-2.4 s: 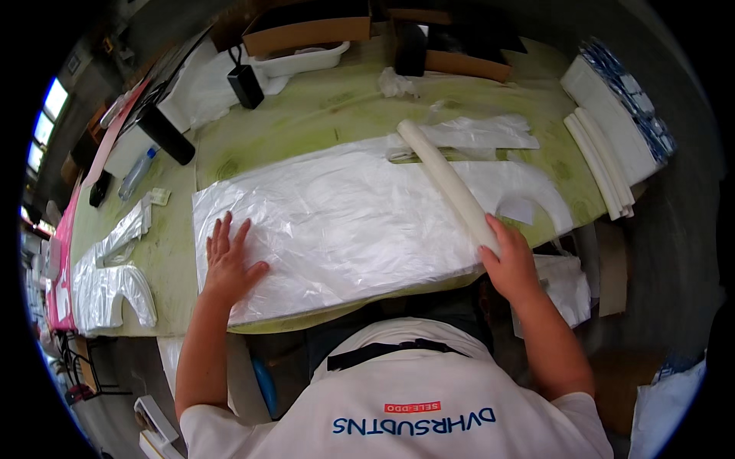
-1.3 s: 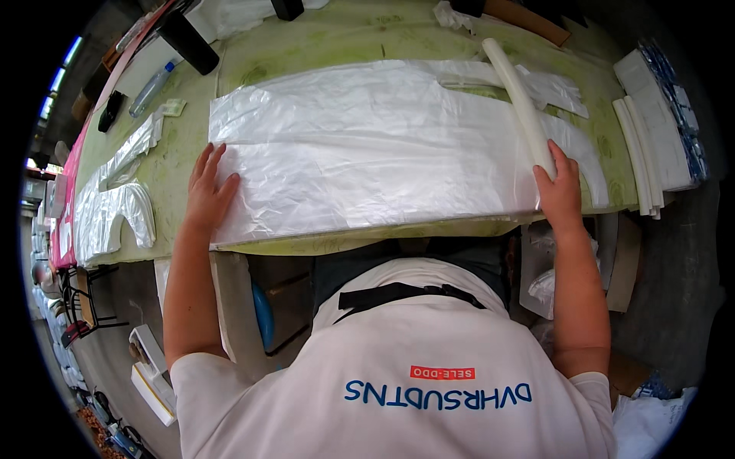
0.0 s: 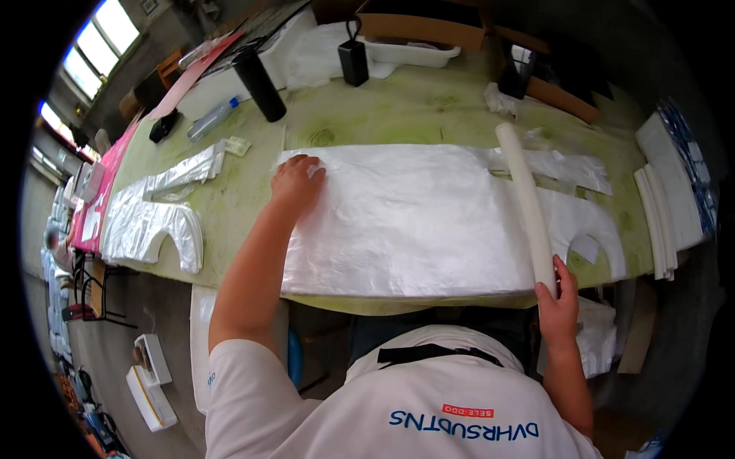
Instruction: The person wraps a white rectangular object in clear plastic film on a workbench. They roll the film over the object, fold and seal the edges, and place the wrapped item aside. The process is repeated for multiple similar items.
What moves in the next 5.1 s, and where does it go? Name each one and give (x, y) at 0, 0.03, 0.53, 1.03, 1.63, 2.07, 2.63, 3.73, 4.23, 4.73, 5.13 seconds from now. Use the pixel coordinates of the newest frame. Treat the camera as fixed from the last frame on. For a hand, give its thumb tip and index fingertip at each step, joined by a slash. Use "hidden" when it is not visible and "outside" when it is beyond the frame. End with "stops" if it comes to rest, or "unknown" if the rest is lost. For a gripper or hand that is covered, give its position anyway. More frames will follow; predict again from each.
white rolling tube: (531, 207) (530, 208) (480, 227) (464, 239) (452, 244) (452, 244) (452, 244) (452, 244) (452, 244) (449, 243) (433, 222)
thin translucent plastic apron: (413, 218) (413, 218) (413, 218) (413, 218) (494, 226) (543, 238) (382, 225) (386, 221) (379, 220) (395, 220) (391, 214)
left hand: (314, 172)/(311, 162) (315, 166)/(311, 158) (403, 210)/(408, 176) (467, 277)/(481, 247) (471, 297)/(487, 271) (549, 247)/(562, 219) (286, 213)/(278, 207) (402, 180)/(404, 158) (368, 186)/(365, 175) (427, 268)/(439, 254) (436, 265)/(447, 256)
right hand: (539, 287)/(554, 258) (538, 289)/(554, 261) (487, 307)/(500, 271) (573, 279)/(589, 264) (607, 231)/(612, 230) (582, 265)/(596, 254) (531, 285)/(535, 276) (494, 314)/(497, 306) (503, 322)/(506, 314) (461, 319)/(462, 304) (439, 329)/(437, 319)

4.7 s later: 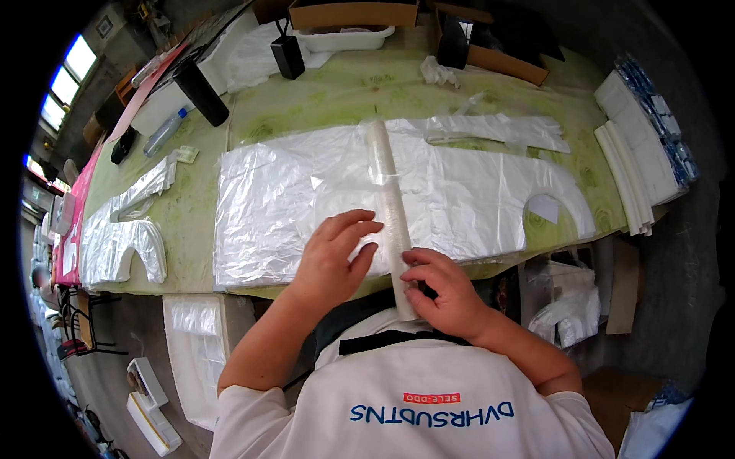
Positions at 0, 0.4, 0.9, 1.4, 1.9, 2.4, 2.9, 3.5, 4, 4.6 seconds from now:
white rolling tube: (392, 218) (373, 199) (346, 218) (276, 225) (230, 230) (221, 235) (361, 256) (364, 252) (364, 249) (370, 250)
thin translucent plastic apron: (327, 201) (322, 195) (298, 205) (265, 209) (230, 210) (218, 215) (357, 220) (369, 227) (363, 224) (372, 229)
left hand: (365, 245)/(373, 229) (376, 240)/(386, 230) (371, 271)/(371, 235) (287, 272)/(278, 242) (260, 254)/(225, 222) (220, 245)/(212, 223) (361, 261)/(355, 224) (381, 328)/(334, 280) (375, 322)/(341, 277) (362, 317)/(357, 287)
right hand: (411, 294)/(408, 278) (387, 307)/(382, 296) (403, 311)/(398, 303) (415, 306)/(411, 300) (427, 300)/(426, 294) (430, 296)/(427, 290) (407, 253)/(389, 261) (400, 277)/(398, 283) (403, 273)/(398, 281) (384, 288)/(375, 298)

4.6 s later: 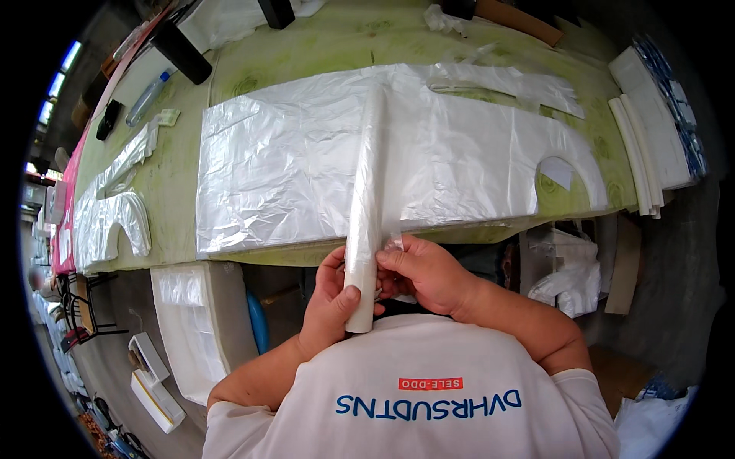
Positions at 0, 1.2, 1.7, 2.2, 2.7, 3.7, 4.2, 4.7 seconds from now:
white rolling tube: (365, 207) (384, 183) (415, 175) (395, 176) (402, 188) (419, 225) (487, 303) (502, 235)
thin translucent plastic apron: (367, 184) (369, 163) (400, 152) (387, 159) (389, 171) (373, 177) (363, 164) (378, 161)
left hand: (354, 285)/(350, 249) (343, 138)/(321, 98) (288, 92)/(269, 92) (341, 88)/(306, 62) (324, 98)/(329, 99) (312, 98)/(312, 100) (312, 97)/(308, 86) (378, 197)/(378, 145)
right hand: (380, 251)/(369, 262) (434, 254)/(430, 236) (451, 255)/(446, 234) (431, 261)/(444, 230) (442, 272)/(453, 239) (445, 293)/(454, 248) (527, 360)/(531, 334) (532, 324)/(540, 293)

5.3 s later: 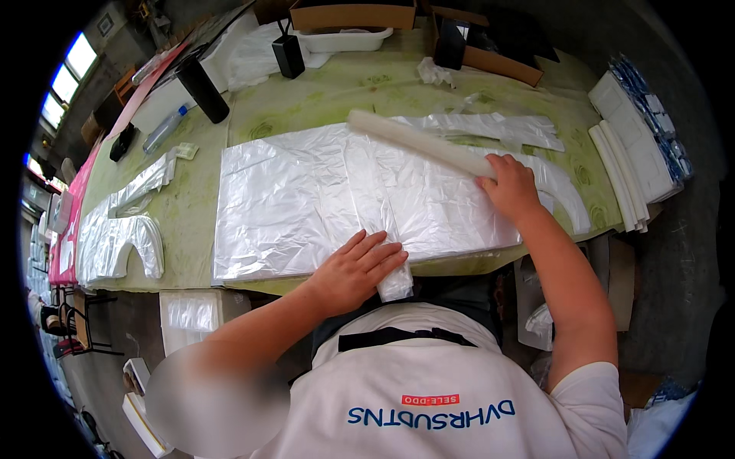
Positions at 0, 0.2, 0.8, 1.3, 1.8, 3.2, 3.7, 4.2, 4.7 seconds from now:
thin translucent plastic apron: (376, 212) (372, 217) (378, 210) (374, 212) (391, 245) (388, 221) (386, 216) (388, 218) (389, 296)
left hand: (371, 285)/(403, 257) (370, 290)/(403, 267) (371, 258)/(342, 199) (395, 254)/(380, 198) (373, 279)/(383, 233) (369, 236)/(365, 236) (392, 244)/(392, 206) (384, 297)/(386, 285) (382, 293)/(385, 281)
right hand: (482, 185)/(489, 161) (469, 200)/(471, 167) (393, 231)/(396, 229) (386, 219)/(395, 211) (411, 278)/(410, 256) (404, 235)/(415, 236) (407, 228)/(412, 224) (406, 233)/(402, 205) (399, 285)/(400, 262)

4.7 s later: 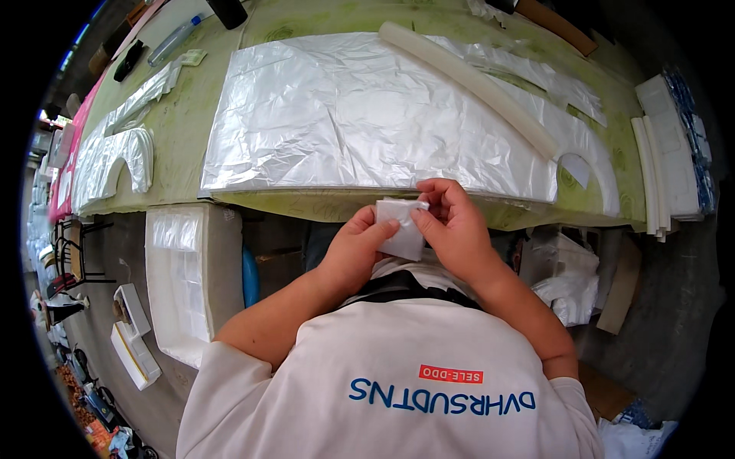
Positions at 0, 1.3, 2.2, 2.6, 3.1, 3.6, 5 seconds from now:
white rolling tube: (475, 83) (475, 83) (465, 76) (495, 104) (473, 136) (471, 128) (471, 128)
thin translucent plastic apron: (400, 227) (184, 275) hidden hidden hidden hidden hidden
thin translucent plastic apron: (396, 115) (396, 115) (396, 115) (396, 115) (396, 115) (404, 134) (411, 123)
left hand: (392, 222)/(397, 210) (175, 276)/(176, 267) (162, 256)/(156, 250) (324, 181)/(327, 156) (511, 182)/(518, 162) (514, 166)/(507, 161) (570, 116)/(548, 101)
right hand: (414, 216)/(420, 190) (394, 230)/(389, 219) (514, 148)/(517, 121) (531, 181)/(528, 145) (457, 225)/(470, 191) (504, 234)/(513, 212) (542, 141)/(556, 109)

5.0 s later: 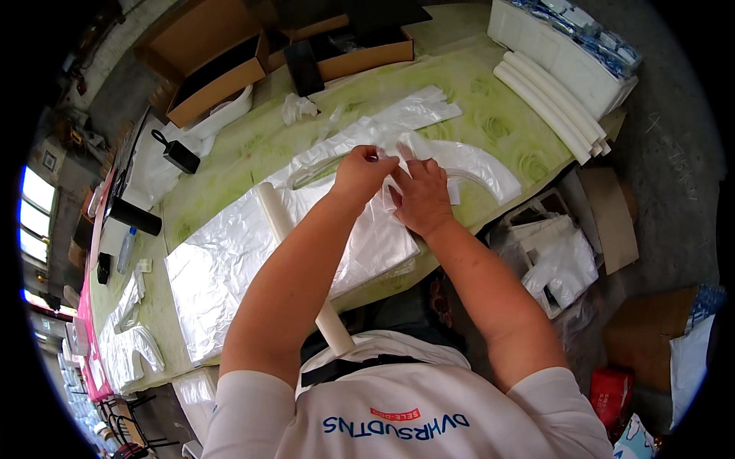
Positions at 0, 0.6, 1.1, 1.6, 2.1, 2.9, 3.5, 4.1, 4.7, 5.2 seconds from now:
white rolling tube: (287, 239) (287, 239) (287, 239) (260, 286) (251, 290) (251, 288) (235, 300) (223, 309) (194, 323) (180, 336)
thin translucent plastic apron: (316, 235) (260, 262) (270, 259) (265, 264) (256, 268) (254, 269) (249, 264) (235, 273) (206, 292) (182, 310)
left hand: (396, 155)/(379, 152) (203, 262)/(195, 256) (285, 273)/(269, 240) (285, 271)/(282, 247) (280, 292)/(265, 257) (277, 295)/(266, 261) (234, 305)/(219, 299) (239, 307)/(233, 294) (226, 316)/(193, 297) (178, 327)/(162, 318)
right hand: (397, 192)/(384, 157) (441, 157)/(448, 145) (395, 228)/(395, 214) (313, 331)/(297, 319) (283, 255)/(272, 230) (413, 138)/(420, 104) (250, 309)/(235, 292) (298, 344)/(284, 340) (320, 348)/(305, 349) (332, 341)/(320, 340)

